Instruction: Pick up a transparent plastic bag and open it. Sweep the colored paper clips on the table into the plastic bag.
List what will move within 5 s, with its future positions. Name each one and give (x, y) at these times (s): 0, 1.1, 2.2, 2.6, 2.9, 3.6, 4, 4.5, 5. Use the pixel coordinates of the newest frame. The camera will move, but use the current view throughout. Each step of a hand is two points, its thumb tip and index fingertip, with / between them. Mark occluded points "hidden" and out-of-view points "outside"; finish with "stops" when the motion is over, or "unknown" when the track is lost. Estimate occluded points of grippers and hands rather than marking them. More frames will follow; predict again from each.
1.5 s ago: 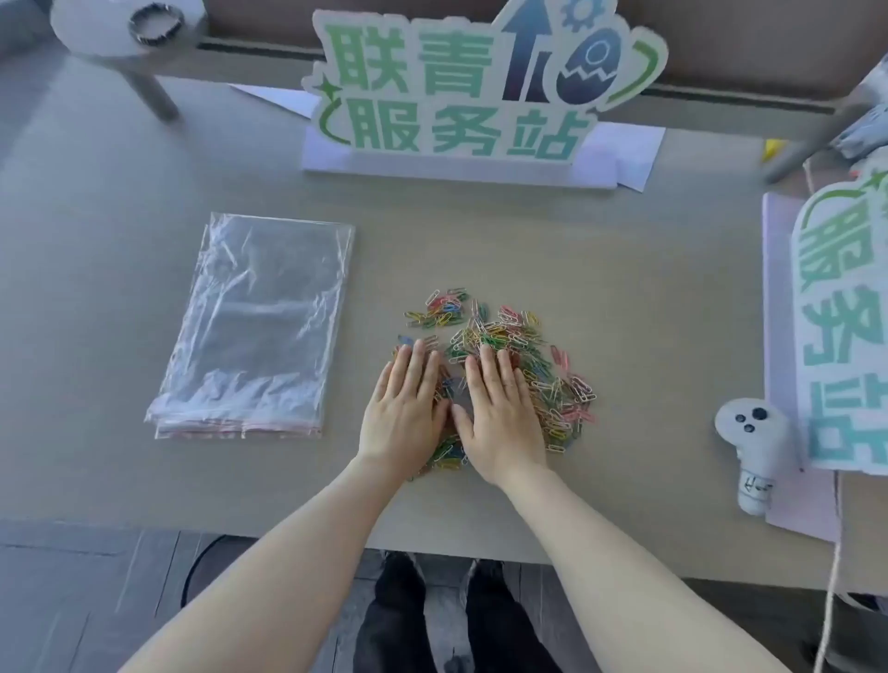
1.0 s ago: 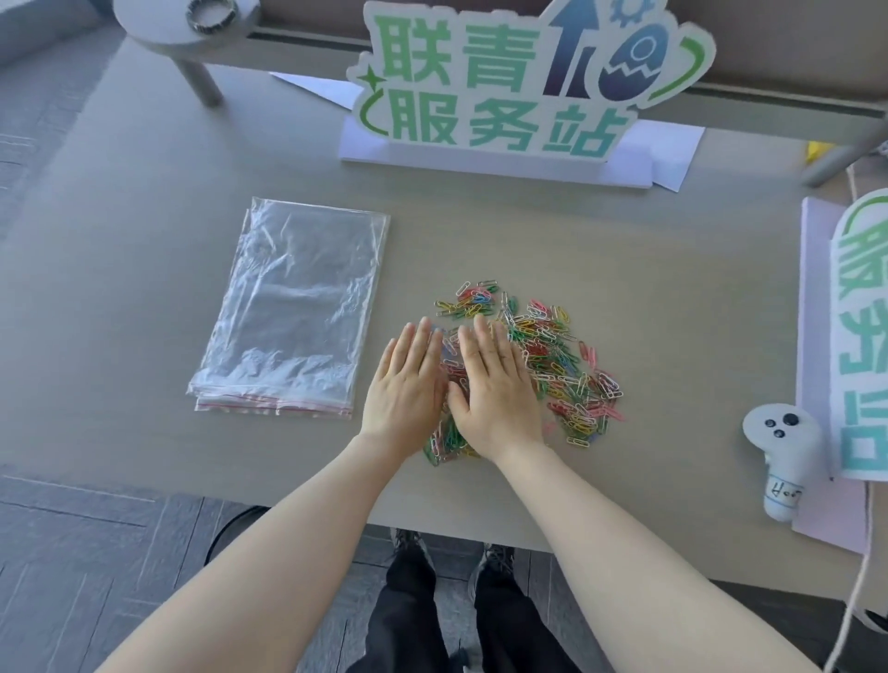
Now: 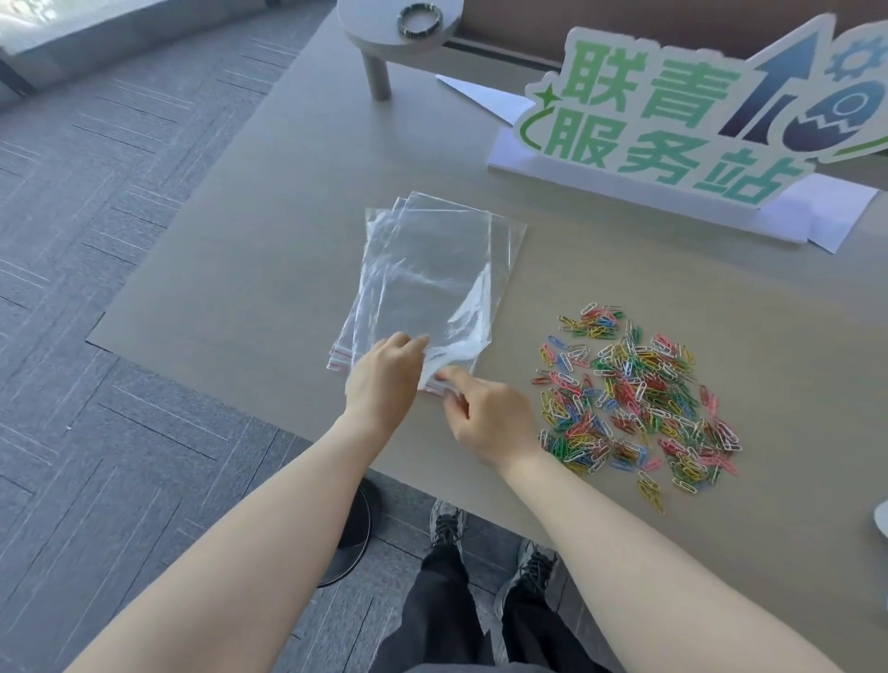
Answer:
transparent plastic bag: (427, 294) (461, 311) (441, 385) (440, 520) (428, 591) (447, 610) (467, 605) (493, 594) (529, 581)
left hand: (408, 366)/(417, 351) (423, 290)/(461, 287) (382, 369)/(421, 343) (378, 551)/(405, 497) (367, 631)/(379, 564) (398, 645)/(391, 582) (427, 653)/(415, 581) (464, 649)/(440, 576) (500, 618)/(468, 553)
right hand: (449, 391)/(437, 373) (538, 350)/(542, 365) (526, 374)/(511, 370) (507, 477)/(509, 486) (480, 525)/(475, 529) (480, 544)/(457, 524) (498, 537)/(484, 521) (591, 471)/(571, 428) (562, 471)/(555, 422)

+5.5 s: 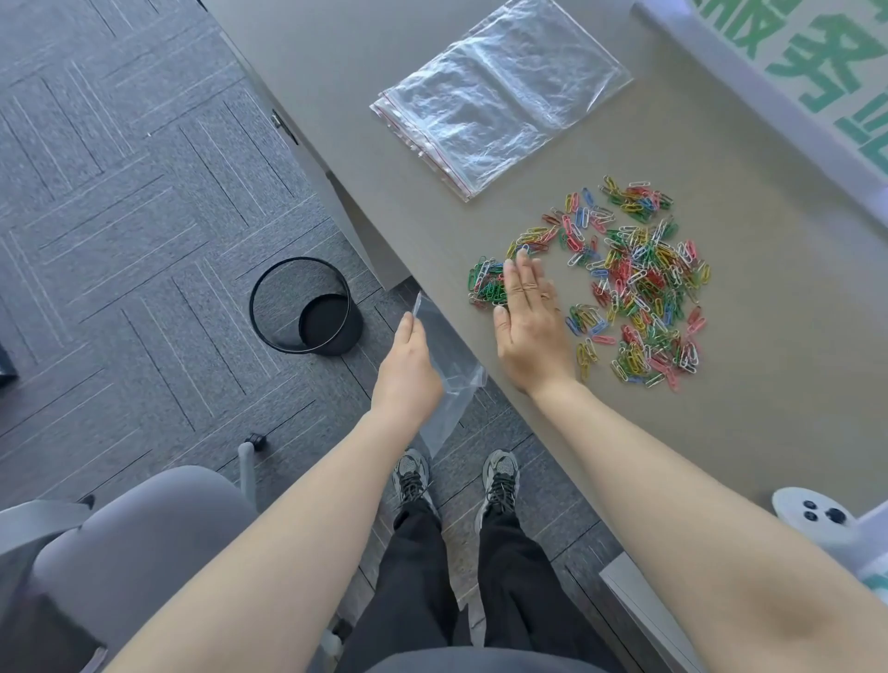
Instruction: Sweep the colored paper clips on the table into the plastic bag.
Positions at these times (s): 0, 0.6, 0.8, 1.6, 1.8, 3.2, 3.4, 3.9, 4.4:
transparent plastic bag: (450, 375) (449, 377) (447, 382) (453, 369) (449, 369) (448, 357) (449, 358) (442, 364) (444, 351)
left hand: (413, 369)/(410, 315) (424, 361)/(414, 308) (424, 357)/(411, 305) (428, 353)/(411, 301) (430, 351)/(411, 299) (426, 347)/(405, 294) (427, 347)/(406, 294) (428, 340)/(403, 288) (425, 338)/(402, 286)
right hand: (502, 305)/(512, 262) (481, 338)/(501, 293) (466, 344)/(480, 299) (490, 314)/(508, 270) (474, 330)/(490, 285) (495, 310)/(502, 264) (482, 302)/(489, 259) (445, 334)/(445, 290) (463, 298)/(461, 252)

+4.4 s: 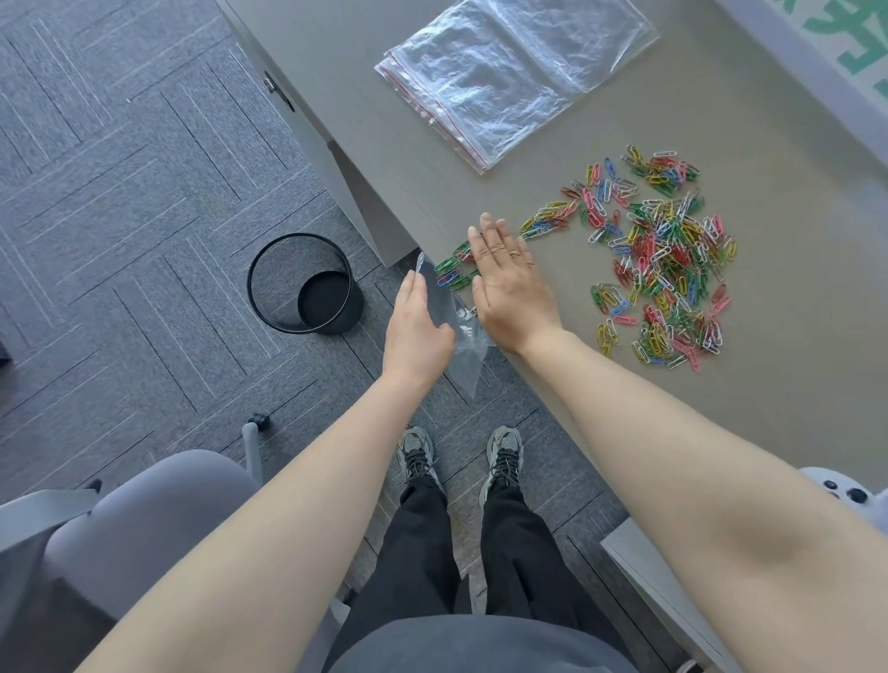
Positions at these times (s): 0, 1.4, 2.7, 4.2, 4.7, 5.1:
transparent plastic bag: (459, 333) (490, 367) (515, 394) (502, 382) (481, 365) (489, 365)
left hand: (440, 320)/(414, 265) (471, 370)/(455, 315) (495, 390)/(479, 331) (483, 383)/(465, 320) (480, 366)/(452, 313) (472, 368)/(448, 309)
right hand: (479, 277)/(476, 229) (639, 325)/(668, 286) (582, 376)/(610, 331) (541, 333)/(556, 289) (503, 352)/(506, 305) (527, 333)/(518, 284)

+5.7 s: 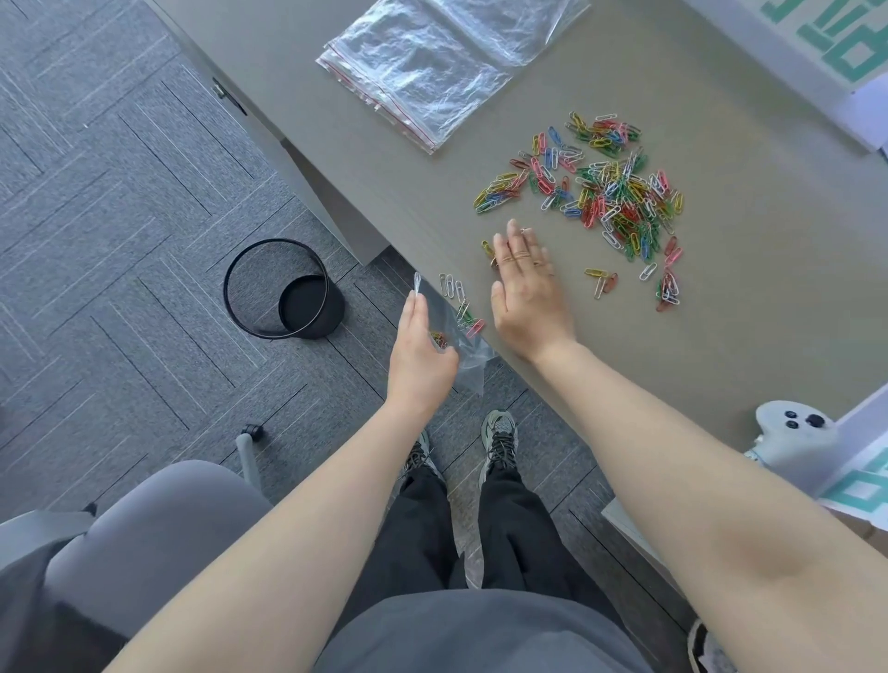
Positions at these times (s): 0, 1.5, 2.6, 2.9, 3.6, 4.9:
transparent plastic bag: (458, 344) (451, 329) (443, 321) (439, 319) (434, 314) (410, 296)
left hand: (440, 346)/(414, 290) (442, 334)/(412, 279) (430, 320)/(401, 265) (424, 321)/(396, 268) (423, 315)/(391, 263) (415, 301)/(381, 255)
right hand: (500, 282)/(503, 237) (485, 308)/(456, 259) (472, 215)/(472, 179) (450, 255)/(441, 223) (467, 287)/(481, 240) (420, 283)/(406, 244)

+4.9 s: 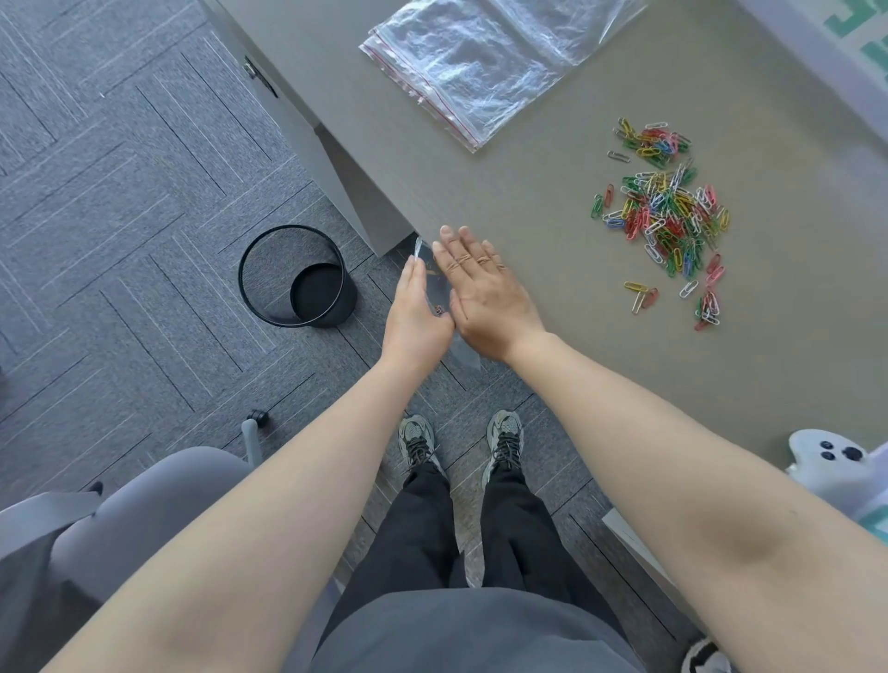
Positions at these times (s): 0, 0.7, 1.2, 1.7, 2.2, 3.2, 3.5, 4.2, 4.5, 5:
transparent plastic bag: (443, 298) (463, 319) (480, 331) (485, 335) (480, 331) (475, 324) (462, 322) (457, 314) (447, 305) (466, 321)
pile of colored paper clips: (663, 218) (676, 211) (674, 214) (669, 221) (672, 216) (665, 224) (668, 223) (672, 217) (676, 216) (685, 213)
left hand: (448, 304)/(415, 254) (446, 325)/(424, 267) (462, 328)/(441, 269) (470, 329)/(449, 268) (464, 333)/(443, 273) (459, 328)/(433, 269) (454, 328)/(428, 269) (444, 319)/(418, 263) (449, 309)/(420, 259) (448, 330)/(428, 270)
right hand: (455, 286)/(442, 244) (597, 260)/(618, 205) (611, 242)/(639, 196) (533, 279)/(532, 240) (516, 271)/(522, 225) (510, 311)/(517, 265) (483, 321)/(486, 276) (475, 278)/(464, 230) (457, 302)/(442, 266) (585, 273)/(592, 221)

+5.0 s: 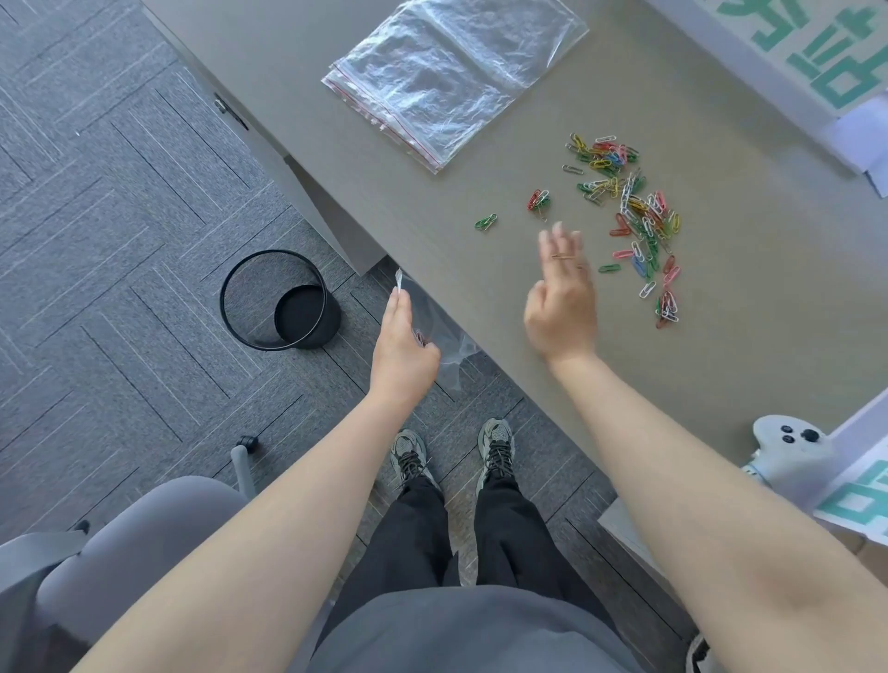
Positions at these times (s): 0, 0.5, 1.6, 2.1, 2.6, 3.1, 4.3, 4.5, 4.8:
transparent plastic bag: (438, 333) (462, 351) (469, 359) (471, 360) (457, 353) (461, 356) (446, 338) (432, 328) (429, 331)
pile of colored paper clips: (633, 219) (626, 212) (597, 224) (597, 229) (599, 220) (597, 215) (611, 201) (616, 193) (617, 191)
left hand: (421, 343)/(399, 287) (445, 356)/(423, 297) (455, 365)/(435, 305) (457, 368)/(436, 307) (457, 362)/(431, 307) (451, 361)/(431, 302) (434, 347)/(410, 289) (428, 342)/(404, 288) (426, 345)/(401, 289)
right hand: (547, 280)/(550, 231) (613, 266)/(643, 234) (613, 312)/(650, 287) (525, 325)/(549, 285) (482, 336)/(483, 288) (487, 359)/(501, 313) (468, 311)/(469, 267) (448, 333)/(439, 290) (454, 340)/(431, 293)

